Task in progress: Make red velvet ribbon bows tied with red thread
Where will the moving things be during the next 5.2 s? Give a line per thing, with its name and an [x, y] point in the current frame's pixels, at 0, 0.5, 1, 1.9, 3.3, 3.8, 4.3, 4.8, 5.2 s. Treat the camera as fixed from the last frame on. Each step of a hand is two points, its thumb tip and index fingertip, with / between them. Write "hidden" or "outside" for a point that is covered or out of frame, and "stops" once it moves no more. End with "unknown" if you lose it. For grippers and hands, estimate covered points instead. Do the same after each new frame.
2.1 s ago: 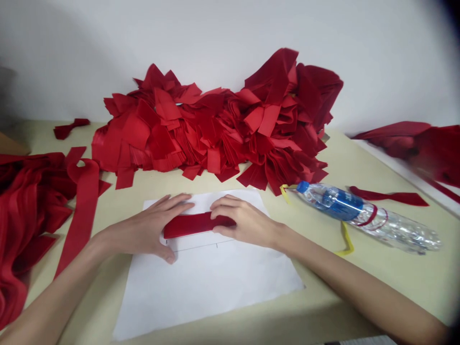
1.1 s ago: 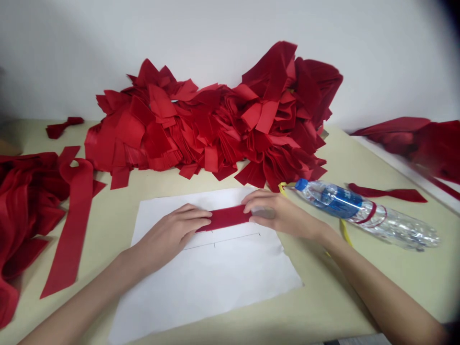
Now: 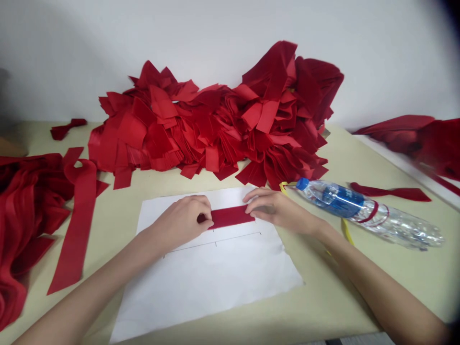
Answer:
left hand: [209, 218]/[209, 230] [209, 217]/[210, 226] [209, 213]/[212, 215] [207, 214]/[209, 219] [207, 224]/[210, 236] [209, 222]/[207, 232] [211, 216]/[209, 226] [209, 216]/[209, 224] [207, 225]/[209, 232]
right hand: [252, 212]/[248, 216] [222, 214]/[219, 218] [217, 217]/[216, 221] [218, 212]/[217, 219] [222, 226]/[219, 228] [221, 224]/[219, 224] [218, 219]/[218, 219] [219, 217]/[220, 217] [221, 219]/[223, 223]

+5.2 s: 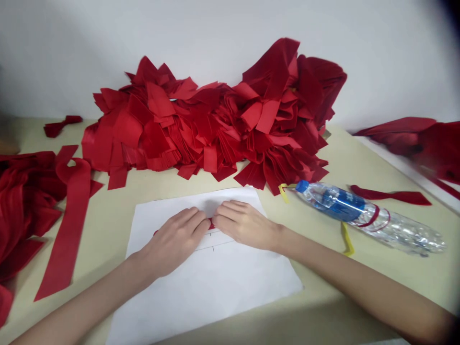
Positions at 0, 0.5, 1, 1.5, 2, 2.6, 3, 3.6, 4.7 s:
red velvet ribbon bow: [211, 224] [210, 223] [210, 223] [207, 224] [208, 228] [207, 234] [207, 236] [207, 233] [206, 214]
left hand: [203, 229]/[206, 235] [199, 229]/[208, 235] [203, 227]/[200, 236] [205, 223]/[204, 230] [201, 225]/[198, 234] [197, 238]/[200, 243] [194, 244]/[199, 249] [201, 235]/[200, 245] [205, 215]/[206, 222]
right hand: [219, 222]/[220, 225] [219, 227]/[221, 229] [216, 226]/[219, 224] [212, 221]/[217, 220] [215, 224]/[211, 227] [215, 231]/[218, 234] [219, 236]/[218, 238] [208, 241]/[215, 230] [214, 209]/[213, 207]

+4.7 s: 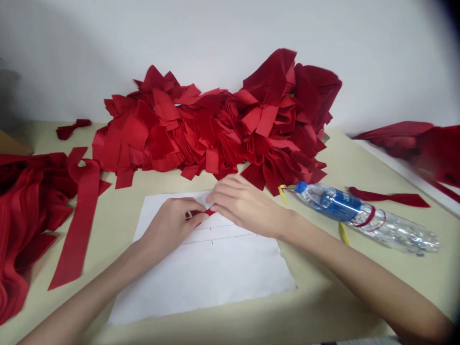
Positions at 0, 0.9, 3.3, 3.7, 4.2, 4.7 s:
red velvet ribbon bow: [208, 212] [207, 219] [200, 219] [211, 233] [192, 224] [197, 226]
plastic water bottle wound with thread: [367, 217] [367, 217] hidden [268, 219] [312, 201] [337, 240]
red thread: hidden hidden hidden [237, 229] [233, 214] [243, 218]
left hand: [207, 213]/[208, 220] [209, 213]/[211, 224] [200, 218]/[208, 217] [211, 240]/[218, 242] [188, 223]/[195, 227] [195, 224]/[203, 226]
right hand: [216, 206]/[215, 205] [223, 191]/[217, 192] unknown

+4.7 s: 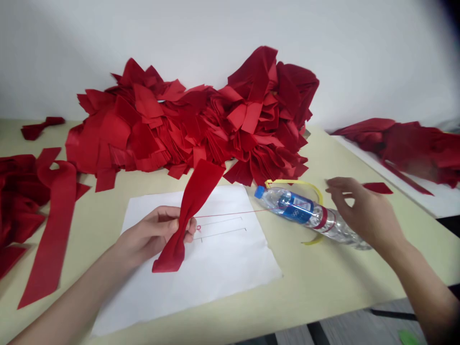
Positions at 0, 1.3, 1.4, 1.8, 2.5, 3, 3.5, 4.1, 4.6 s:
red velvet ribbon bow: [183, 225] [179, 215] [179, 216] [179, 216] [180, 206] [188, 213] [192, 217] [194, 221] [188, 218]
red thread: [229, 214] [218, 199] [219, 208] [191, 208] [195, 201] hidden hidden hidden [197, 214]
left hand: [181, 224]/[189, 225] [180, 213]/[187, 214] [180, 213]/[187, 214] [181, 213]/[187, 215] [181, 203]/[186, 206] [190, 210]/[192, 215] [194, 214]/[191, 226] [196, 224]/[195, 226] [189, 213]/[191, 220]
right hand: [332, 193]/[328, 185] [252, 191]/[240, 178] [256, 191]/[241, 165] [194, 197]/[190, 209] [200, 201]/[200, 205] [192, 215]/[186, 212] [192, 222]/[201, 202] [198, 224]/[200, 206] [199, 216]/[199, 210]

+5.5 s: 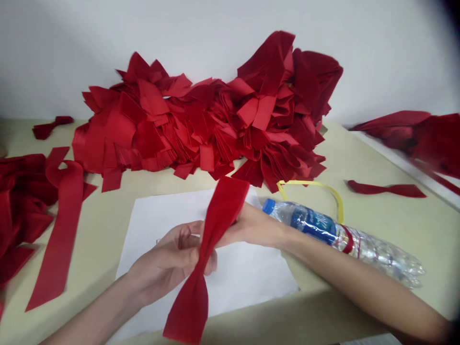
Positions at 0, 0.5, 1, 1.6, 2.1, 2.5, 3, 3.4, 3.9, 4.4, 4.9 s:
red velvet ribbon bow: [203, 257] [210, 272] [194, 234] [206, 243] [206, 251] [215, 288] [199, 233] [221, 310] [201, 233] [220, 295] [206, 234]
white paper template: [198, 256] [198, 256] [198, 256] [198, 256] [198, 256] [199, 249] [201, 240] stops
left hand: [205, 255]/[211, 250] [216, 267]/[212, 248] [197, 226]/[197, 222] [212, 244]/[202, 234] [207, 250]/[206, 235] [218, 285]/[215, 258] [201, 229]/[196, 221] [222, 310]/[214, 287] [200, 224]/[192, 222] [219, 293]/[190, 268] [207, 235]/[193, 235]
right hand: [210, 250]/[205, 241] [220, 255]/[224, 273] [211, 231]/[211, 237] [217, 243]/[215, 256] [215, 244]/[210, 247] [215, 271]/[213, 278] [214, 229]/[209, 236] [213, 267]/[205, 271] [216, 224]/[209, 231] [219, 265]/[211, 262] [218, 233]/[222, 245]

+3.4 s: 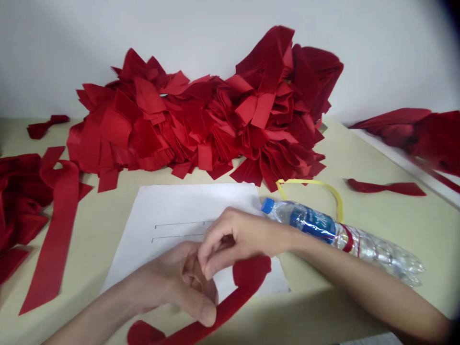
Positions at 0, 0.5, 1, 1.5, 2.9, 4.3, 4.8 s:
red velvet ribbon bow: [218, 313] [198, 233] [216, 298] [203, 235] [198, 231] hidden [184, 232]
red thread: [205, 230] [206, 228] hidden hidden [203, 223] [201, 234] [220, 228]
left hand: [218, 314]/[211, 289] [197, 225]/[189, 222] [215, 296]/[186, 270] [204, 236]/[190, 236] [201, 226]/[208, 220] unknown
right hand: [209, 269]/[201, 273] [213, 224]/[206, 232] [216, 267]/[208, 263] [215, 234]/[219, 246] [209, 222]/[208, 231] [223, 233]/[229, 242] [220, 222]/[236, 214]

